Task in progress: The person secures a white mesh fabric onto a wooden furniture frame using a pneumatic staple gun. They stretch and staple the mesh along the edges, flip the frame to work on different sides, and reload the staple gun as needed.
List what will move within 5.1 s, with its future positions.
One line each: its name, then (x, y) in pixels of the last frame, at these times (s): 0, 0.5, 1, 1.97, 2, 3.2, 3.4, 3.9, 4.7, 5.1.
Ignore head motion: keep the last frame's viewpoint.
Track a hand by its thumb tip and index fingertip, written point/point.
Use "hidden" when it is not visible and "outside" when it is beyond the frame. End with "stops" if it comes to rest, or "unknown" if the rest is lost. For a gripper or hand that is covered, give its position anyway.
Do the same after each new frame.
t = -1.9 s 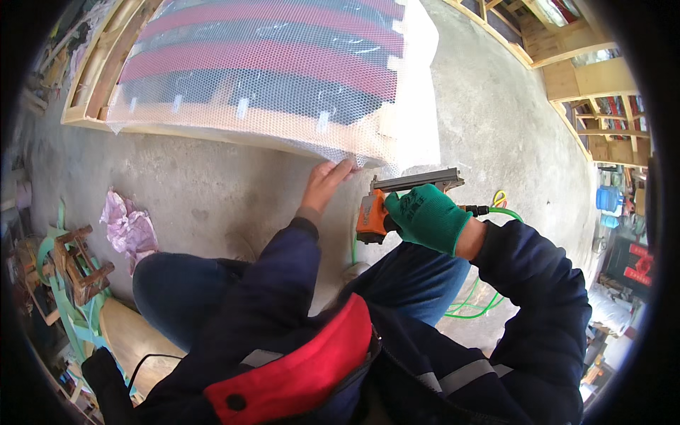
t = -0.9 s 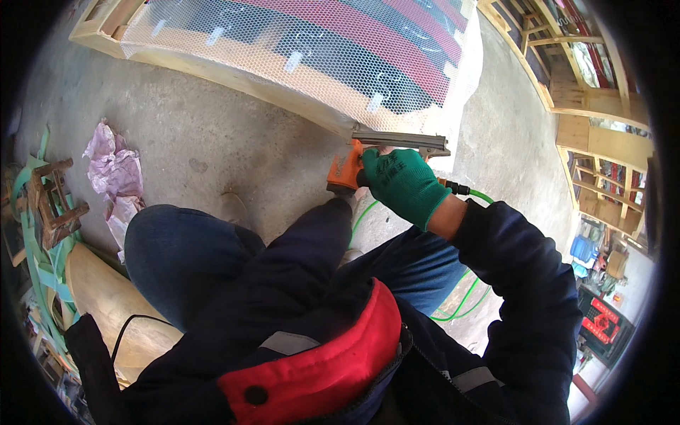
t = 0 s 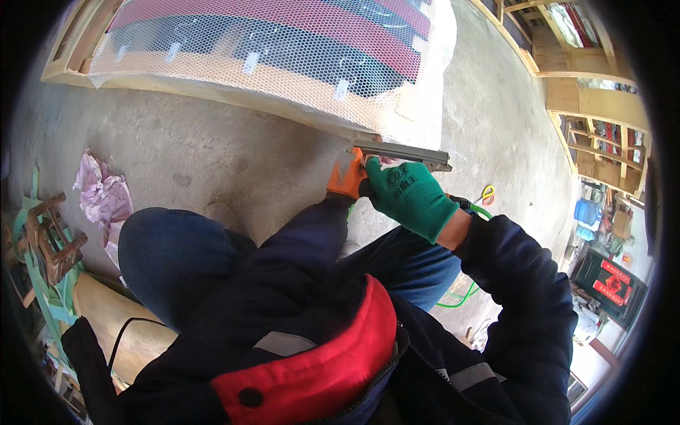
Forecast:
orange pneumatic staple gun with green hose: (361, 167) (365, 166) (385, 185) (418, 225) (419, 224) (362, 162) (354, 156) (362, 158) (405, 194) (529, 236)
white mesh fabric: (297, 58) (294, 55) (304, 53) (409, 47) (410, 47) (397, 38) (398, 37) (397, 33) (368, 29) (368, 29)
left hand: (381, 171)/(375, 160) (376, 168)/(369, 162) (355, 174)/(349, 179) (407, 145)/(410, 143) (407, 146)/(410, 144) (407, 147)/(408, 144) (408, 146)/(409, 144) (407, 146)/(407, 143) (445, 121)/(436, 114) (382, 101)/(399, 65)
right hand: (374, 189)/(374, 165) (371, 199)/(379, 170) (398, 211)/(397, 180) (410, 241)/(402, 239) (411, 235)/(400, 232) (349, 169)/(340, 161) (339, 161)/(338, 152) (342, 158)/(338, 157) (386, 196)/(384, 196) (519, 228)/(523, 225)

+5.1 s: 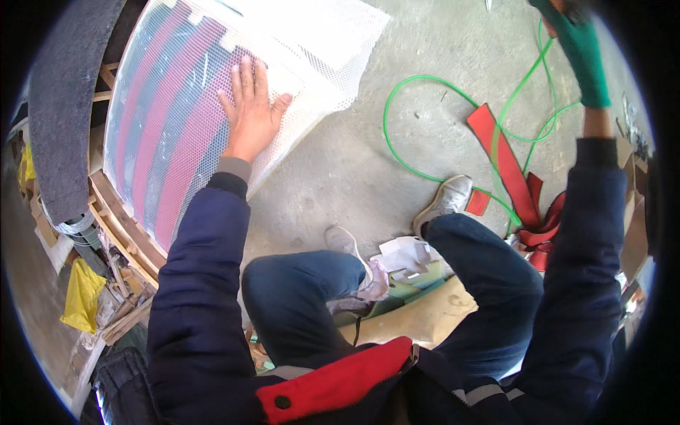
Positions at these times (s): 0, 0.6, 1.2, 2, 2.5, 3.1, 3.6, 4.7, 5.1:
orange pneumatic staple gun with green hose: (558, 13) hidden hidden hidden hidden outside outside hidden outside
white mesh fabric: (228, 90) (228, 90) (228, 90) (228, 90) (201, 49) (201, 42) (206, 34) (229, 41) (220, 38)
left hand: (290, 96)/(257, 64) (304, 277)/(304, 269) (334, 157)/(346, 159) outside outside outside outside outside outside

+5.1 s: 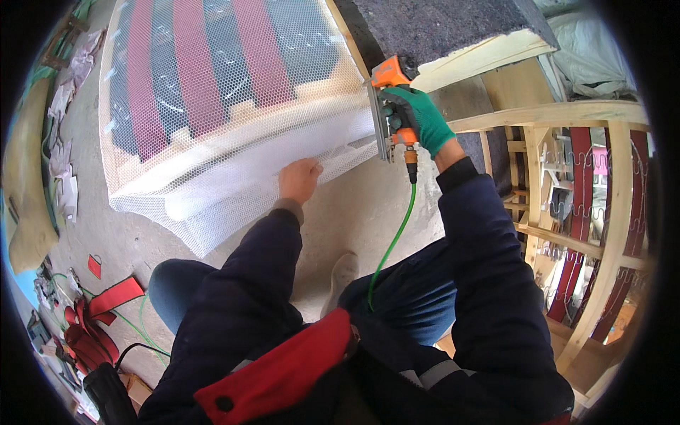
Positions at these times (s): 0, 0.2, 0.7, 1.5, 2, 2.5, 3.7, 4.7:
orange pneumatic staple gun with green hose: (389, 93) (378, 91) (326, 98) (340, 81) (340, 77) (347, 93) (268, 116) (252, 117)
white mesh fabric: (234, 117) (232, 119) (223, 120) (219, 120) (213, 113) (217, 114) (219, 120) (205, 125)
left hand: (319, 167)/(315, 169) (320, 163)/(315, 166) (322, 167)/(317, 169) (267, 205)/(259, 183) (250, 191)/(252, 187) (259, 190)/(255, 191) (259, 189)/(259, 191) (184, 196)/(185, 192)
right hand: (387, 92)/(384, 98) (374, 91)/(372, 98) (323, 105)/(323, 111) (330, 85)/(328, 90) (332, 85)/(330, 91) (336, 97)/(336, 100) (262, 126)/(265, 134) (242, 120)/(245, 127)

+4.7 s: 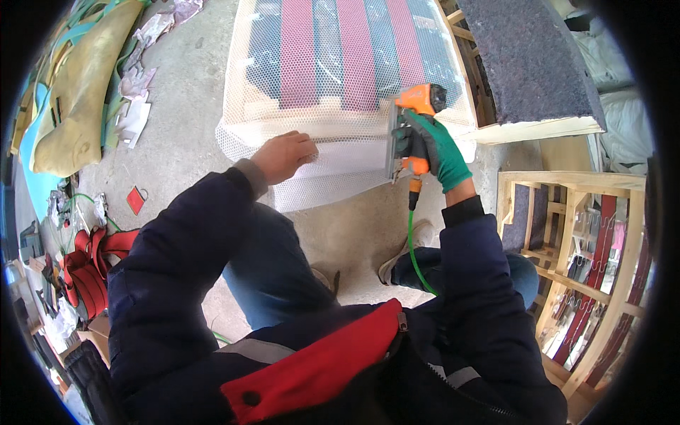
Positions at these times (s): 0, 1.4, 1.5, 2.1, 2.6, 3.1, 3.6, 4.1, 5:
orange pneumatic staple gun with green hose: (414, 115) (281, 105) (270, 105) (232, 100) (337, 110) (317, 110) (338, 224) (225, 202) (74, 335)
white mesh fabric: (340, 104) (351, 83) (344, 79) (339, 69) (332, 84) (331, 55) stops
left hand: (306, 157)/(307, 154) (319, 162)/(319, 155) (320, 163)/(318, 154) (316, 161)/(317, 153) (310, 160)/(315, 148) (329, 153)/(340, 170) (352, 248)/(352, 257) outside outside
right hand: (409, 113)/(402, 120) (278, 120)/(287, 129) (268, 118)/(275, 127) (230, 114)/(239, 118) (337, 120)/(336, 123) (335, 104)/(332, 127) (353, 208)/(345, 221) (237, 179)/(227, 203) (75, 341)/(77, 336)

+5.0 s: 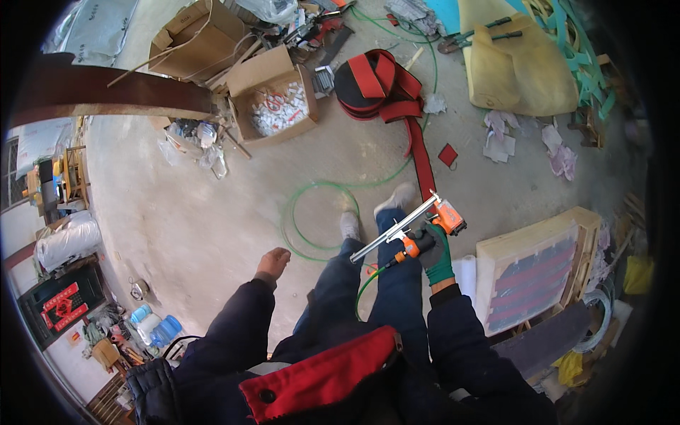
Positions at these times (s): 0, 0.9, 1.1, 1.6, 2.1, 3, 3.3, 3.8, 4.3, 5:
orange pneumatic staple gun with green hose: (430, 221) (393, 147) (391, 138) (390, 129) (388, 122) (475, 203) (479, 296) (474, 335) (491, 322) (488, 291)
strip of staples: hidden hidden hidden (316, 85) (325, 54) (501, 162) hidden hidden hidden hidden
left hand: (287, 255)/(287, 257) (318, 88)/(316, 87) (317, 87)/(313, 80) (315, 87)/(314, 86) (315, 48)/(315, 51) (505, 153)/(506, 152) (492, 278)/(504, 275) (487, 321)/(475, 324) (502, 303)/(491, 310) (477, 263)/(473, 253)
right hand: (430, 227)/(429, 222) (378, 160)/(380, 161) (387, 150)/(385, 152) (386, 141)/(382, 142) (381, 130)/(379, 128) (456, 217)/(460, 199) (467, 309)/(481, 294) (464, 338)/(471, 327) (486, 324)/(487, 313) (486, 291)/(484, 289)

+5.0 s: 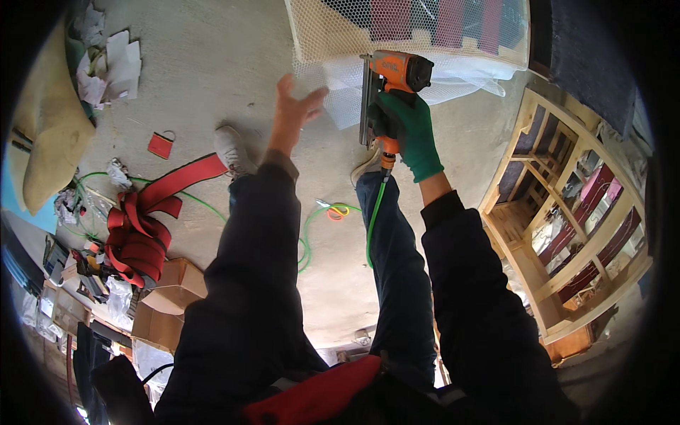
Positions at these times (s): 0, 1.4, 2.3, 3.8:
orange pneumatic staple gun with green hose: (388, 85) (360, 97) (298, 196) (298, 196)
white mesh fabric: (414, 42) (410, 39) (398, 49) (398, 49)
left hand: (318, 88)/(305, 81) (323, 96)/(322, 97) (306, 272)/(303, 271) (138, 312)/(142, 301)
right hand: (383, 97)/(381, 94) (344, 118)/(342, 122) (300, 231)/(306, 234) (503, 28)/(467, 36)

